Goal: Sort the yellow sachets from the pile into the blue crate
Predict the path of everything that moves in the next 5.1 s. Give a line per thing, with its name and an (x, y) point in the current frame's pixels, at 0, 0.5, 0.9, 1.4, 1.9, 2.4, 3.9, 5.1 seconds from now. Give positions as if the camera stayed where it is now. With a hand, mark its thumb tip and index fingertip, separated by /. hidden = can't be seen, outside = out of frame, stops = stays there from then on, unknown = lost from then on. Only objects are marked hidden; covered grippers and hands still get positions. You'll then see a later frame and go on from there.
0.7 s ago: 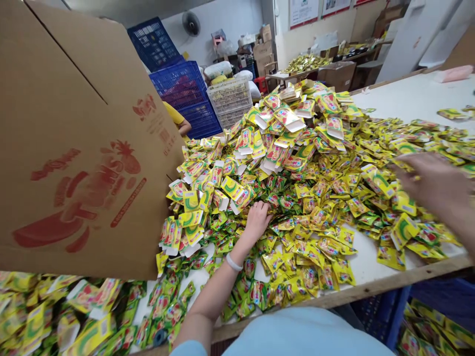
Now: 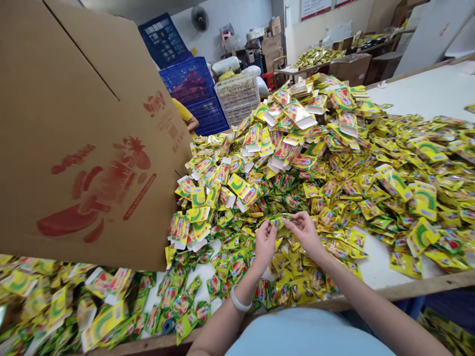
small yellow carton: (240, 188) (244, 192) (275, 232) (291, 257) (294, 265) hidden (280, 268) hidden
small yellow carton: hidden hidden (255, 208) (255, 208) (255, 208) (255, 208) (263, 214) (290, 246)
bunch of yellow and green sachets: (281, 220) (301, 222) (283, 223) (295, 246) hidden hidden hidden hidden
left hand: (278, 224)/(282, 226) (242, 190)/(247, 180) (296, 248)/(285, 212) (300, 277)/(294, 224) (304, 289)/(298, 231) (294, 244)/(295, 227) (269, 235)/(259, 202) (305, 270)/(295, 221)
right hand: (285, 220)/(286, 221) (306, 222)/(309, 221) (290, 225)/(286, 223) (300, 255)/(292, 250) (303, 267)/(303, 278) (303, 230)/(295, 225) (286, 236)/(277, 228) (301, 241)/(305, 253)

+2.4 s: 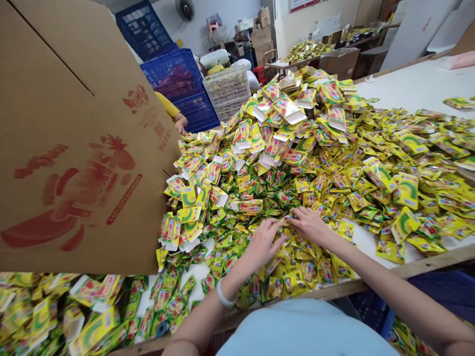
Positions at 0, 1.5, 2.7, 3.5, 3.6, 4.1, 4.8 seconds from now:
small yellow carton: (248, 206) (255, 211) (281, 242) (279, 265) stops
bunch of yellow and green sachets: hidden hidden hidden hidden (313, 181) (275, 218) (302, 216)
left hand: (287, 239)/(287, 222) (261, 232)/(251, 200) (297, 264)/(287, 217) (262, 214)/(262, 213) (260, 209)/(260, 212) (281, 228)/(274, 220) (264, 165)/(259, 172)
right hand: (295, 225)/(288, 221) (278, 232)/(270, 224) (292, 237)/(297, 248) (310, 184)/(305, 185) (318, 180)/(311, 180) (280, 213)/(276, 200) (302, 217)/(317, 224)

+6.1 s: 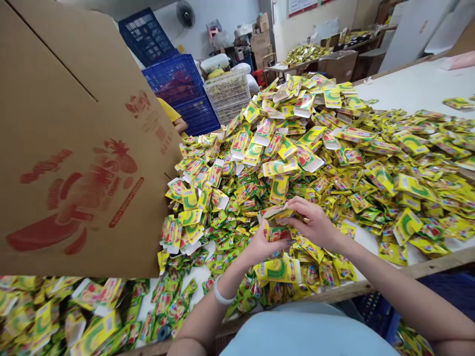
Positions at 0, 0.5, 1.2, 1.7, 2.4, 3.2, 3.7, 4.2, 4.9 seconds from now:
small yellow carton: (276, 233) (276, 238) hidden hidden (251, 261) stops
small yellow carton: hidden (270, 213) (270, 213) (270, 213) (270, 213) (266, 211) (255, 212) (277, 236) (284, 250)
bunch of yellow and green sachets: (279, 214) (283, 231) hidden hidden hidden hidden hidden hidden hidden
bunch of yellow and green sachets: hidden hidden hidden (336, 185) (297, 209) (301, 222) (307, 215) (285, 222) hidden
left hand: (292, 242)/(282, 216) (288, 258)/(278, 213) (273, 257)/(273, 238) (304, 223)/(302, 216) (297, 211)/(292, 220) (274, 224)/(281, 206) (272, 214)/(273, 203) (298, 249)/(291, 220) (289, 266)/(295, 241)
right hand: (285, 218)/(282, 218) (287, 237)/(282, 236) (300, 195)/(303, 187) (335, 188)/(332, 193) (303, 218)/(306, 222) (302, 230)/(295, 220) (305, 221)/(301, 217) (292, 227)/(280, 227) (305, 254)/(290, 261)

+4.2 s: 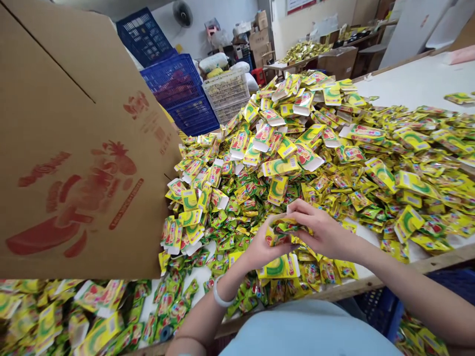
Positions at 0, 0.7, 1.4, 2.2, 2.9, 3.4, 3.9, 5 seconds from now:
small yellow carton: (276, 236) (283, 250) (261, 247) stops
small yellow carton: (277, 190) (277, 190) (277, 190) (277, 190) (277, 190) (273, 221) (281, 231) hidden
bunch of yellow and green sachets: hidden hidden (321, 210) (285, 208) (320, 211) (298, 194) (290, 224) hidden
left hand: (298, 250)/(290, 220) (289, 267)/(294, 241) (282, 213)/(283, 217) (278, 212)/(280, 216) (266, 211)/(282, 207) (277, 221)/(288, 221) (290, 257)/(285, 246) (276, 234)/(275, 221)
right hand: (292, 228)/(279, 228) (305, 254)/(290, 261) (323, 209)/(333, 215) (291, 208)/(296, 214) (313, 216)/(314, 214) (296, 200)/(297, 193) (293, 222)/(281, 225) (307, 228)/(305, 224)

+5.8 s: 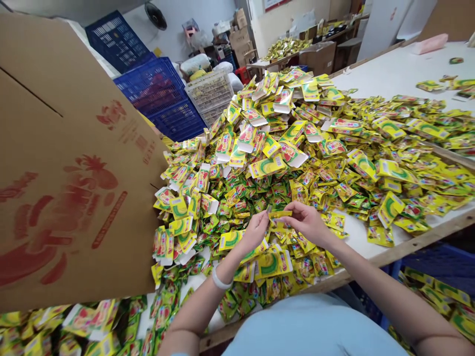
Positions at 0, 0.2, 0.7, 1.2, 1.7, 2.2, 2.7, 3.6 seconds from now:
small yellow carton: (232, 239) (232, 239) (232, 239) (232, 239) (232, 239) (232, 239) (232, 239) (210, 237)
small yellow carton: (266, 166) (266, 166) (270, 165) (260, 216) (271, 227) (275, 239) (277, 221) hidden
bunch of yellow and green sachets: (280, 215) (279, 209) (299, 204) (274, 233) (278, 212) (280, 226) hidden hidden
left hand: (273, 212)/(275, 224) (278, 215)/(281, 220) (262, 178)/(264, 165) (263, 220)/(265, 200) (290, 237)/(280, 212) (290, 262)/(288, 221) (269, 276)/(262, 215) (222, 249)/(211, 231)
right hand: (280, 220)/(285, 218) (280, 215)/(287, 202) (298, 207)/(297, 209) (275, 235)/(270, 236) (284, 214)/(278, 215) (288, 230)/(287, 235) (289, 225)/(288, 229) (277, 263)/(288, 237)

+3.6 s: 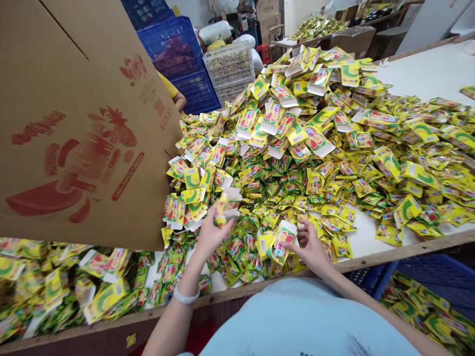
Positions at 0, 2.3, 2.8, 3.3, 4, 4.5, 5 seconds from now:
small yellow carton: hidden (276, 241) (295, 244) hidden hidden hidden hidden
bunch of yellow and green sachets: hidden hidden hidden hidden hidden (305, 197) (304, 184)
left hand: (232, 220)/(223, 202) (272, 237)/(270, 224) (291, 259)/(286, 233) (278, 230)/(272, 214) (287, 213)/(287, 204) unknown

